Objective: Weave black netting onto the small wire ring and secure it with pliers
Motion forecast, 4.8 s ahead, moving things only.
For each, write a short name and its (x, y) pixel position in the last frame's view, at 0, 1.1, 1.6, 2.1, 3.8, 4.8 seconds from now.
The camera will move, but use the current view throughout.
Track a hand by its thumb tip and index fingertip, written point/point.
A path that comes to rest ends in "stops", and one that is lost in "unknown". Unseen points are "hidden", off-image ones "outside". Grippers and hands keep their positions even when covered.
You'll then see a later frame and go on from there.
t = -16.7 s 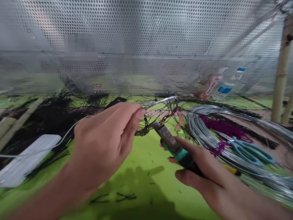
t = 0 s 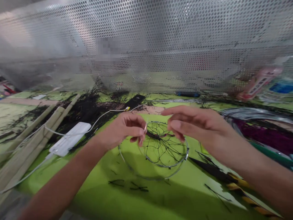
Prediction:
green and black pliers: (271, 154) (271, 154) (271, 154) hidden (235, 134) (197, 146)
thin piece of silver wire: hidden hidden hidden hidden (169, 125) (184, 130)
right hand: (170, 122)/(161, 116) (172, 103)/(172, 99) (174, 100)/(175, 97) (172, 102)/(173, 99) (244, 139)/(253, 144) (211, 170)/(201, 153)

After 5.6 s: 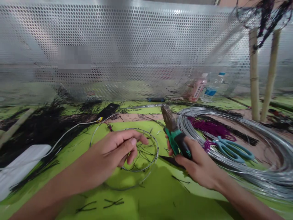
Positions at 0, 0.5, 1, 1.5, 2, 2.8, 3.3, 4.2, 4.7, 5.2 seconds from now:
green and black pliers: (174, 134) (158, 156) (160, 155) (169, 147) (173, 144) (157, 161) (157, 161) (158, 162) (165, 151) hidden
thin piece of silver wire: (146, 139) (148, 140) (150, 140) (142, 142) (140, 140) (152, 137) (150, 141) (146, 142) (141, 142) (139, 142)
left hand: (138, 139)/(142, 142) (142, 143)/(141, 159) (142, 141)/(145, 156) (137, 142)/(142, 152) (130, 146)/(130, 156) (142, 148)/(141, 163) (145, 147)/(146, 162) (143, 150)/(143, 165) (143, 148)/(137, 165) (126, 152)/(123, 169)
right hand: (177, 153)/(173, 149) (166, 177)/(156, 161) (166, 174)/(160, 165) (170, 165)/(166, 158) (171, 162)/(167, 162) (163, 182)/(154, 168) (162, 184)/(157, 174) (162, 181)/(159, 175) (176, 174)/(162, 162) unknown

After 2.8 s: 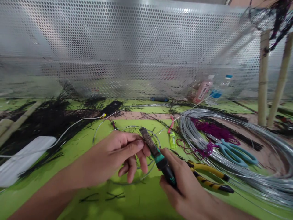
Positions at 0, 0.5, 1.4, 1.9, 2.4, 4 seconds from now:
green and black pliers: (159, 158) (159, 158) (160, 160) (168, 149) hidden hidden
thin piece of silver wire: (157, 133) (154, 137) (151, 138) (146, 138) (143, 138) (156, 118)
left hand: (147, 143)/(145, 158) (149, 143)/(150, 157) (147, 145)/(147, 160) (147, 144)/(141, 159) (131, 146)/(126, 163) (148, 118)/(152, 118)
right hand: (165, 178)/(156, 165) (164, 181)/(158, 170) (164, 178)/(160, 172) (178, 172)/(164, 160) unknown

